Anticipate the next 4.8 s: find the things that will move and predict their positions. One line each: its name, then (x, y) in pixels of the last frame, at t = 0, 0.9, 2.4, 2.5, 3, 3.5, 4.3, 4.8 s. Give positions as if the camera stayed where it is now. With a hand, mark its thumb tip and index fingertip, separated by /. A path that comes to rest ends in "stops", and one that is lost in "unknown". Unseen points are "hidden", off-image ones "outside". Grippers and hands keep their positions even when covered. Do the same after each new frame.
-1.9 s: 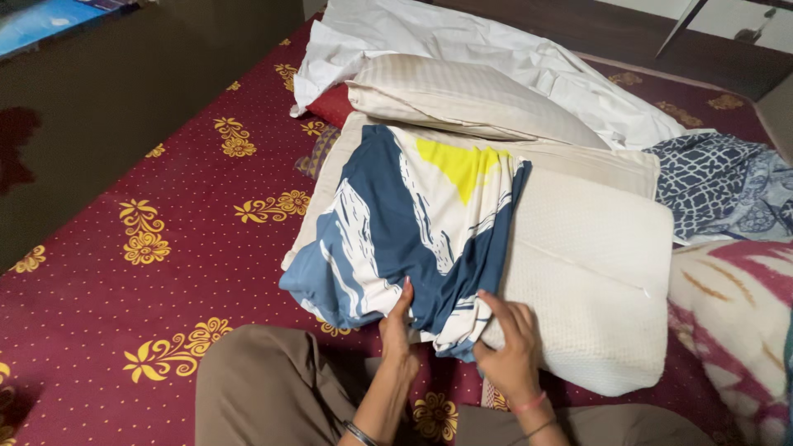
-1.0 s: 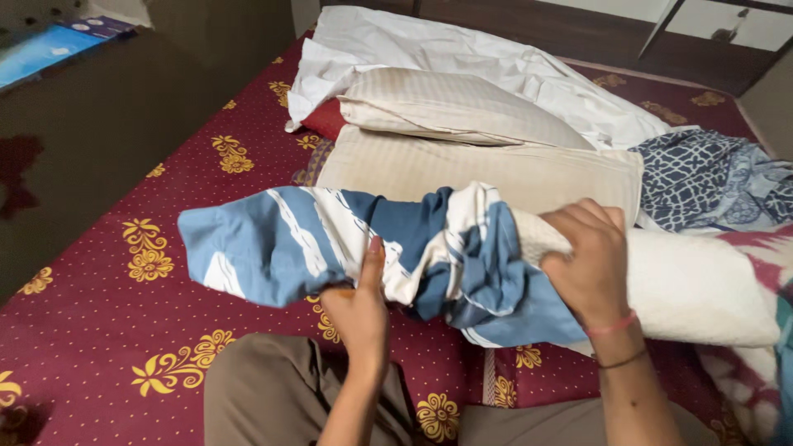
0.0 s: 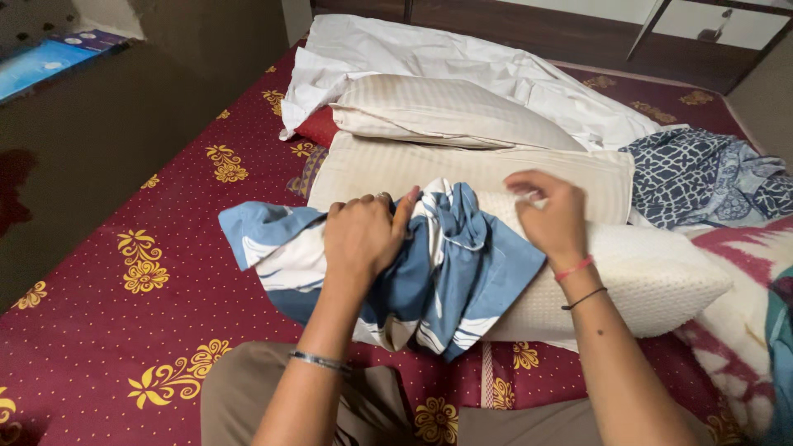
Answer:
blue, white and yellow patterned pillowcase: (396, 266) (399, 263) (407, 261) (406, 263) (410, 261) (409, 251) (421, 260) (413, 256)
white textured foam pillow: (613, 279) (626, 277) (639, 288) (637, 289) (644, 292) (637, 293) (637, 294) (627, 274)
left hand: (412, 197)/(383, 219) (406, 204)/(385, 199) (389, 197)/(376, 216) (389, 197)/(377, 217) (407, 195)/(396, 190) (477, 186)/(464, 193) (475, 208)/(426, 205) (452, 195)/(407, 200)
right hand: (521, 198)/(507, 179) (540, 202)/(549, 213) (524, 201)/(529, 194) (497, 200)/(505, 184) (518, 221)/(537, 205) (528, 203)/(539, 194) (516, 218)/(545, 184) (519, 255)/(540, 269)

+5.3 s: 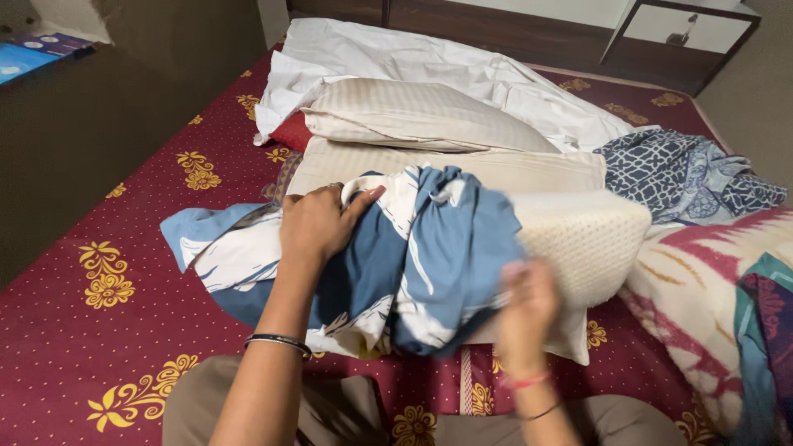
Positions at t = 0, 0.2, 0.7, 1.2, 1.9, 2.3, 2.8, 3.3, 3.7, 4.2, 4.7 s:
blue, white and yellow patterned pillowcase: (369, 260) (385, 256) (379, 264) (380, 275) (402, 278) (410, 276) (411, 283) (407, 280) (415, 278) (417, 267) (407, 239)
white textured foam pillow: (579, 245) (593, 203) (601, 220) (617, 261) (634, 290) (639, 316) (644, 314) (642, 314) (645, 312) (637, 306) (571, 260)
left hand: (378, 192)/(339, 209) (360, 193)/(328, 208) (369, 197)/(340, 210) (382, 210)/(352, 222) (396, 187)/(387, 208) (508, 212)/(494, 204) (537, 224)/(508, 236) (493, 233)/(494, 231) (494, 240)/(503, 210) (462, 290)/(465, 271) (435, 309)/(430, 287)
right hand: (519, 266)/(516, 267) (576, 232)/(582, 240) (531, 250)/(584, 229) (531, 245)/(540, 240) (547, 224)/(548, 224) (545, 237)/(549, 238) (548, 239)/(551, 240) (554, 235)/(553, 234) (556, 228)/(555, 226) (550, 220)/(550, 217) (517, 253)/(520, 254)

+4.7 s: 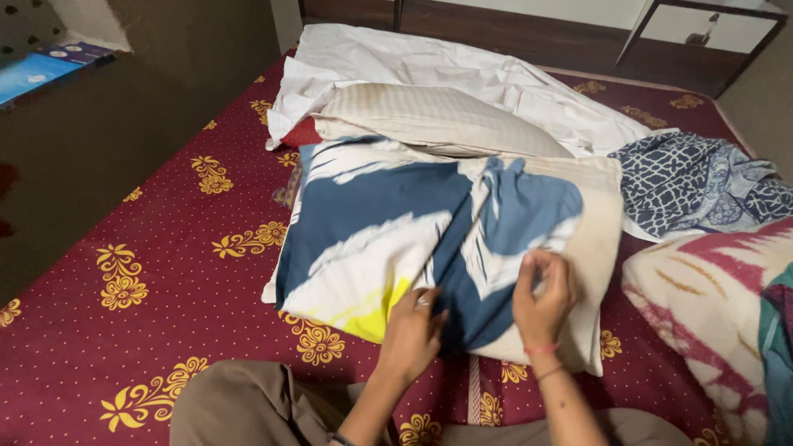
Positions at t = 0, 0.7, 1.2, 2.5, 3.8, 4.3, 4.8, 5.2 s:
blue, white and yellow patterned pillowcase: (415, 242) (417, 244) (412, 242) (408, 247) (370, 246) (374, 244) (370, 234) (365, 236)
white textured foam pillow: (585, 266) (571, 289) (572, 281) (584, 279) (614, 249) (619, 240) (617, 240) (607, 250)
left hand: (442, 313)/(437, 290) (416, 333)/(418, 315) (433, 308)/(413, 303) (467, 341)/(466, 331) (473, 215)/(468, 209) (411, 223)/(391, 201) (451, 196)/(432, 174) (443, 187)/(415, 182)
right hand: (528, 257)/(531, 259) (477, 339)/(474, 352) (535, 330)/(513, 314) (508, 327)/(493, 302) (546, 239)/(521, 232) (546, 224)/(521, 223) (546, 220)/(516, 223) (488, 249)/(477, 241)

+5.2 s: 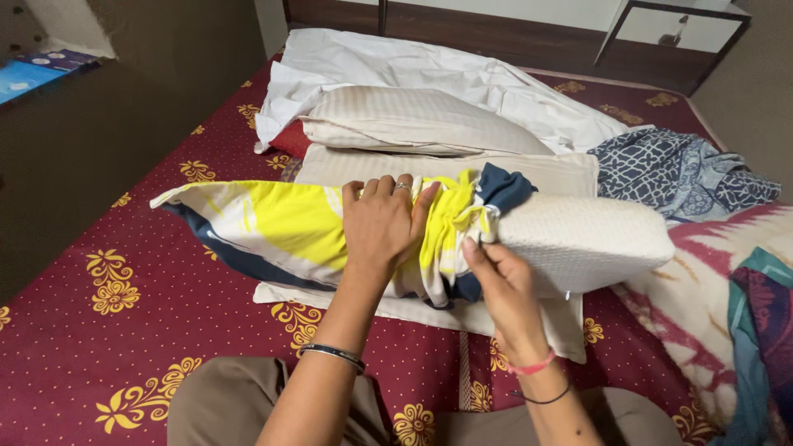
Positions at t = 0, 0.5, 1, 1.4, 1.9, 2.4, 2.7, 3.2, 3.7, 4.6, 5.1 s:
blue, white and yellow patterned pillowcase: (359, 235) (394, 239) (359, 277) (366, 281) (334, 283) (353, 277) (353, 274) (364, 270) (364, 270) (365, 268) (366, 283)
white textured foam pillow: (582, 242) (628, 220) (525, 295) (540, 314) (519, 287) (538, 284) (533, 286) (540, 306) (527, 314) (525, 316) hidden
left hand: (430, 188)/(405, 184) (422, 189)/(398, 206) (355, 215)/(344, 224) (360, 219)/(350, 225) (362, 225)/(352, 233) (360, 216)/(350, 227) (355, 207)/(346, 220) (359, 206)/(346, 205) (365, 206)/(350, 202) (384, 196)/(379, 189) (330, 188)/(327, 198)
right hand: (474, 245)/(464, 238) (553, 234)/(571, 219) (536, 226)/(534, 211) (571, 217)/(573, 212) (482, 205)/(468, 184) (566, 185)/(563, 172) (579, 211)/(583, 215) (601, 232)/(606, 235) (544, 213)/(549, 200) (545, 213)/(541, 199) (445, 224)/(459, 233)

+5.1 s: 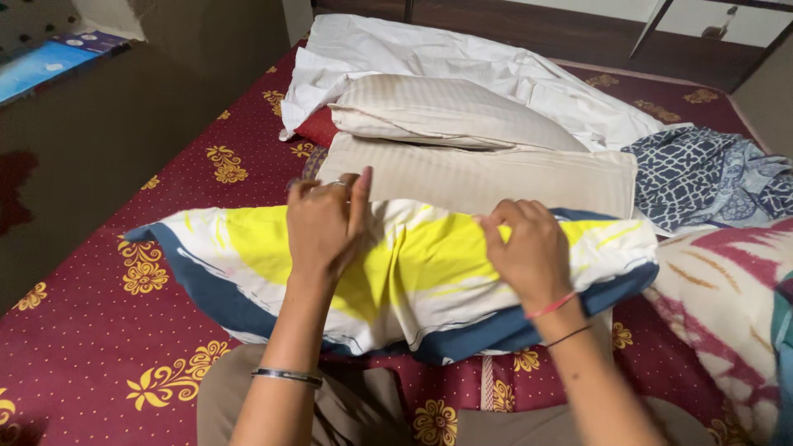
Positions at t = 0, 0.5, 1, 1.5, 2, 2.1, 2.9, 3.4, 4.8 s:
blue, white and yellow patterned pillowcase: (396, 275) (402, 265) (403, 258) (402, 242) (392, 223) (388, 225) (391, 230) (395, 241) (390, 251)
white textured foam pillow: hidden hidden hidden (578, 266) (542, 244) (538, 245) (564, 228) (562, 234) (533, 271)
left hand: (365, 176)/(358, 186) (374, 166)/(356, 201) (403, 198)/(384, 190) (405, 213)/(386, 169) (389, 298)/(353, 266) (386, 296)/(351, 265) (368, 305)/(354, 272) (356, 302)/(372, 263) (455, 311)/(458, 296)
right hand: (480, 217)/(494, 226) (478, 239)/(500, 243) (488, 240)/(495, 243) (481, 273)/(512, 257) (476, 294)/(512, 282) (470, 290)/(503, 279) (519, 258)/(526, 246) (527, 301)/(542, 272) (511, 316)/(511, 319)

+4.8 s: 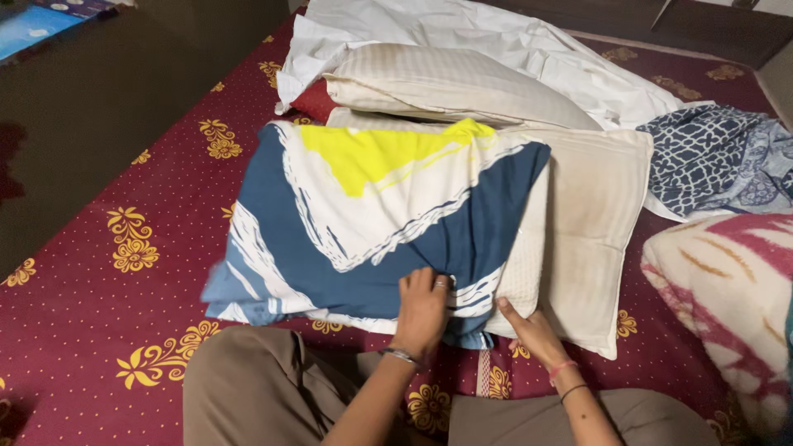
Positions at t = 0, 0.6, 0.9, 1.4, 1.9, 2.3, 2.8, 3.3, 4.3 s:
blue, white and yellow patterned pillowcase: (378, 232) (378, 236) (376, 226) (388, 231) (390, 219) (390, 220) (411, 217) (422, 208) (427, 197)
white textured foam pillow: (527, 254) (523, 259) (532, 244) (620, 250) (629, 213) (630, 205) hidden hidden hidden
left hand: (444, 294)/(448, 279) (385, 313)/(391, 268) (367, 255)/(387, 217) (373, 211)/(432, 82) (444, 204)/(438, 124) (451, 194)/(442, 117) (439, 205)/(440, 119) (446, 211)/(443, 121) (423, 184)/(427, 109)
right hand: (502, 299)/(502, 302) (507, 291)/(521, 273) (528, 262)/(547, 242) (616, 232)/(628, 186) (675, 219)/(674, 203) (555, 256)/(592, 225) (630, 246)/(696, 188) (674, 234)/(692, 218) (672, 278)/(690, 265)

